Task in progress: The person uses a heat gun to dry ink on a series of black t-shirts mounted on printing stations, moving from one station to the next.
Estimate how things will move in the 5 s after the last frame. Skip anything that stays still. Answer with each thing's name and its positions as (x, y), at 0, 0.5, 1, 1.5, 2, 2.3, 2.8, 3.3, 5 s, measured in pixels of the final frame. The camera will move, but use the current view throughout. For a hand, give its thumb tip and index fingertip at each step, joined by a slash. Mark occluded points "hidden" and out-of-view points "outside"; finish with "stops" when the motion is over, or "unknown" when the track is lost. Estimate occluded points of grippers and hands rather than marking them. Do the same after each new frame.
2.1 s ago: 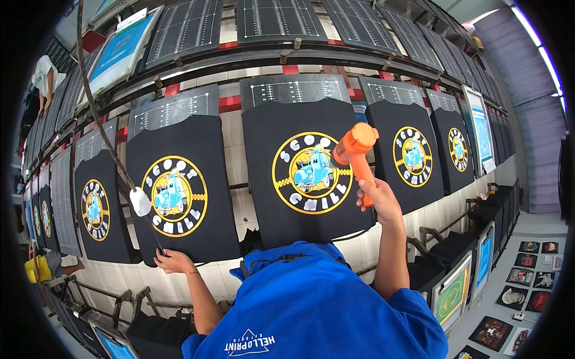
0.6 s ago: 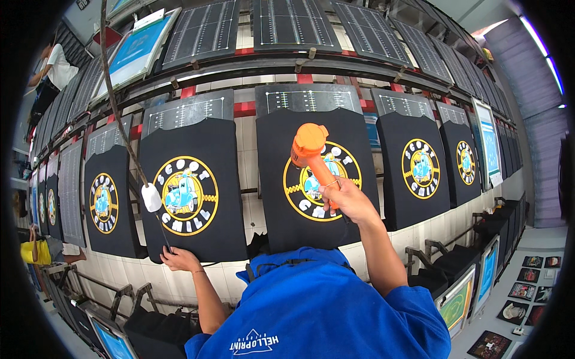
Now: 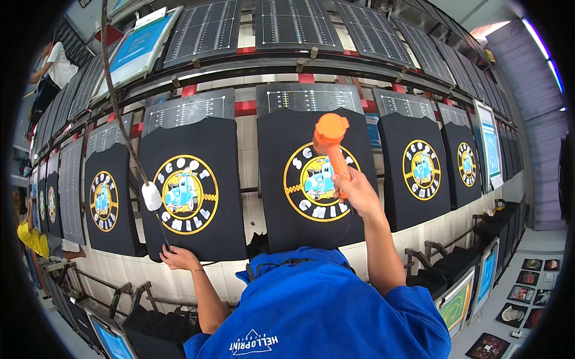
orange heat gun: (332, 139) (370, 143) (333, 132) (323, 133) (301, 152) (245, 194) (191, 194) (188, 198) (150, 153)
power cord with white plug socket: (152, 197) (151, 199) (152, 199) (155, 197) (151, 196) (123, 219) (77, 223) (92, 196) (95, 200)
left hand: (170, 248)/(163, 246) (169, 248)/(163, 247) (170, 249)/(164, 247) (170, 248)/(164, 247) (166, 252)/(162, 249) (137, 262)/(134, 260) (92, 249)/(90, 248) (105, 240)/(103, 239) (106, 242)/(103, 240)
right hand: (333, 175)/(333, 178) (364, 171)/(362, 176) (337, 165)/(336, 169) (329, 168)/(328, 170) (315, 190)/(313, 192) (265, 229)/(265, 230) (193, 231)/(200, 232) (190, 236)/(197, 237) (155, 187)/(159, 186)

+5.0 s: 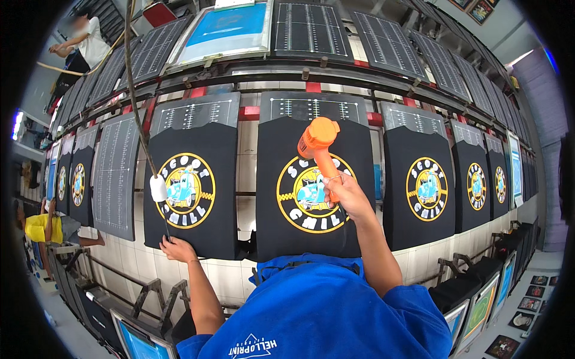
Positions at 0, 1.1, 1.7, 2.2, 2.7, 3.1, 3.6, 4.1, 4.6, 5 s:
orange heat gun: (319, 143) (282, 187) (293, 209) (310, 219) (334, 225) (361, 214) (343, 217) (369, 217) (372, 187) (345, 157)
power cord with white plug socket: (158, 188) (164, 179) (161, 176) (161, 175) (161, 175) (158, 176) (157, 180) (162, 182) (164, 182) (168, 183)
right hand: (325, 179)/(323, 180) (302, 224)/(305, 225) (314, 246)/(320, 247) (329, 255)/(333, 256) (349, 262)/(350, 262) (362, 253)/(362, 252) (348, 257)/(348, 257) (367, 254)/(366, 256) (367, 220)/(364, 224) (351, 191)/(347, 194)

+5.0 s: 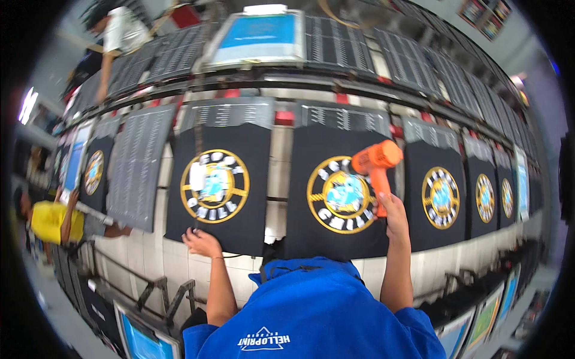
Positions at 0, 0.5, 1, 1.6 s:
orange heat gun: (377, 162) (324, 188) (253, 197) (130, 213)
power cord with white plug socket: (197, 176) (212, 178) (186, 193) (93, 184)
left hand: (196, 230)/(189, 227) (200, 247)/(198, 244) (162, 260)/(162, 257) (87, 247)/(88, 250)
right hand: (381, 192)/(377, 196) (335, 223)/(332, 218) (275, 233)/(271, 224) (144, 240)/(147, 231)

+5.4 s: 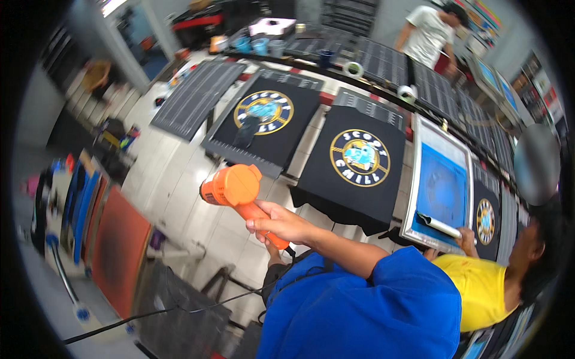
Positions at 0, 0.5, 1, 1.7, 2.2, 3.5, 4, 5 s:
orange heat gun: (236, 191) (295, 182) (335, 189) (347, 209) (361, 173) (385, 115) (387, 117) (383, 114)
power cord with white plug socket: hidden (184, 7) (262, 87) (242, 100) (263, 131) (318, 147) (294, 142) (293, 147)
right hand: (247, 223)/(241, 217) (289, 207)/(291, 193) (327, 206)/(328, 201) (335, 215)/(338, 210) (346, 177)/(346, 175) (387, 131)/(384, 139) (384, 132)/(381, 139) (380, 130)/(378, 137)

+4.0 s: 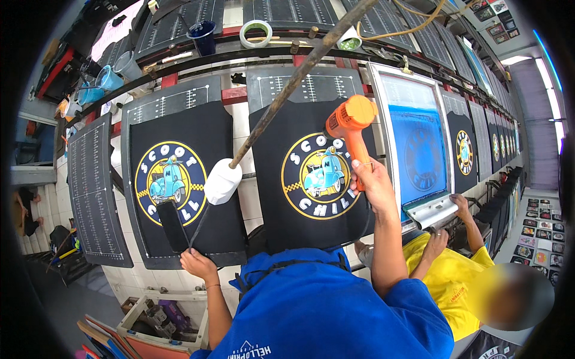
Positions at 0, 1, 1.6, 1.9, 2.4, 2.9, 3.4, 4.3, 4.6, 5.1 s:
orange heat gun: (351, 122) (342, 120) (336, 119) (339, 119) (339, 120) (338, 129) (342, 135) (353, 135) (350, 131) (347, 122)
power cord with white plug socket: (223, 181) (226, 189) (227, 187) (229, 192) (229, 192) (225, 190) stops
right hand: (356, 160)/(352, 165) (350, 158)/(347, 164) (344, 159)/(342, 163) (345, 159)/(343, 163) (345, 161)/(344, 165) (350, 171)/(348, 173) (349, 178)/(347, 178) (358, 177)/(356, 178) (359, 171)/(355, 173) (352, 162)/(350, 166)

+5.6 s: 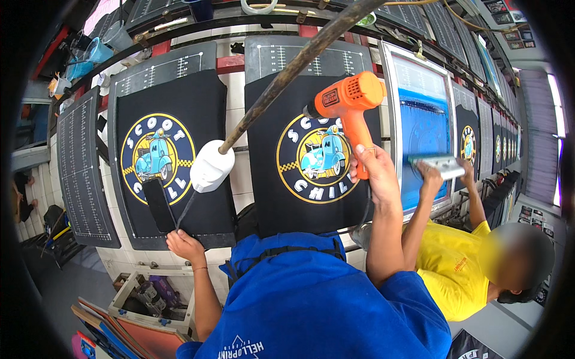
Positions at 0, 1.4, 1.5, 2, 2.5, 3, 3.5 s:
orange heat gun: (349, 101) (361, 147) (363, 149) (368, 154) (370, 153) (354, 150) (355, 134)
power cord with white plug socket: (212, 166) (82, 231) (82, 231) (85, 229) stops
left hand: (179, 229)/(181, 234) (112, 226)/(112, 218) stops
right hand: (357, 145)/(353, 152) (359, 203)/(356, 187) (360, 204)/(357, 189) (363, 208)/(362, 194) (362, 207)/(361, 195) (351, 204)/(348, 191) (351, 192)/(347, 180)

